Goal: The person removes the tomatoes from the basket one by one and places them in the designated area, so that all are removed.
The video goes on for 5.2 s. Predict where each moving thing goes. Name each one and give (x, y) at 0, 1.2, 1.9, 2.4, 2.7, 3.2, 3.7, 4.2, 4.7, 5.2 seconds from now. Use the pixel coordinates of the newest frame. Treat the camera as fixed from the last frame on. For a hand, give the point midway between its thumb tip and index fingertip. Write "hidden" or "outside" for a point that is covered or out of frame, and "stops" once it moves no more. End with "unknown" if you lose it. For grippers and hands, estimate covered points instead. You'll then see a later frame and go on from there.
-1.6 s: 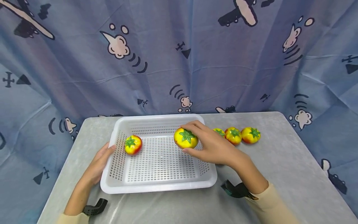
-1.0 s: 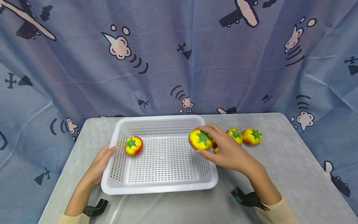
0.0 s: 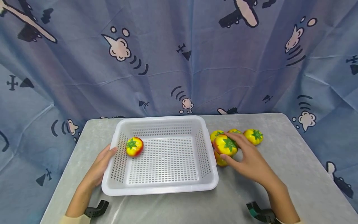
yellow and red tomato: (225, 146) (242, 150) (243, 154) stops
right hand: (228, 144) (245, 148) (245, 152) (244, 153) (244, 153) (245, 151) (246, 148) (246, 145) (234, 139) (218, 131)

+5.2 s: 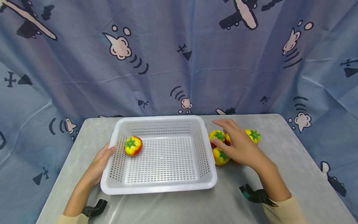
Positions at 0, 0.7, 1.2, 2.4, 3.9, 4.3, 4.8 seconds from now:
right hand: (217, 131) (188, 128) (172, 131) (149, 139) (136, 144) (135, 147) (136, 148)

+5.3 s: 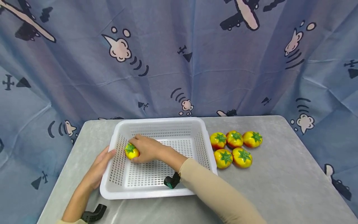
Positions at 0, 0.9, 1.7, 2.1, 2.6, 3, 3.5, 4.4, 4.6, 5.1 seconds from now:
yellow and red tomato: (133, 151) (133, 151) (138, 147) (138, 147) (146, 146) (156, 145) (171, 147) (205, 140) (212, 140) (235, 139)
right hand: (137, 150) (135, 152) (140, 147) (141, 147) (148, 146) (158, 146) (172, 147) (208, 140) (215, 140) (237, 138)

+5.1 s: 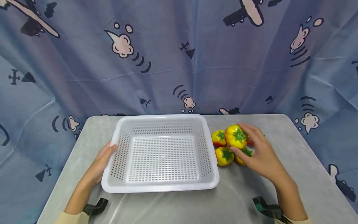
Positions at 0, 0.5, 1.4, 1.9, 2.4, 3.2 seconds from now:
yellow and red tomato: (237, 137) (256, 134) (263, 146) (265, 151) (264, 156) (263, 155)
right hand: (239, 136) (257, 133) (265, 144) (266, 149) (267, 154) (266, 153)

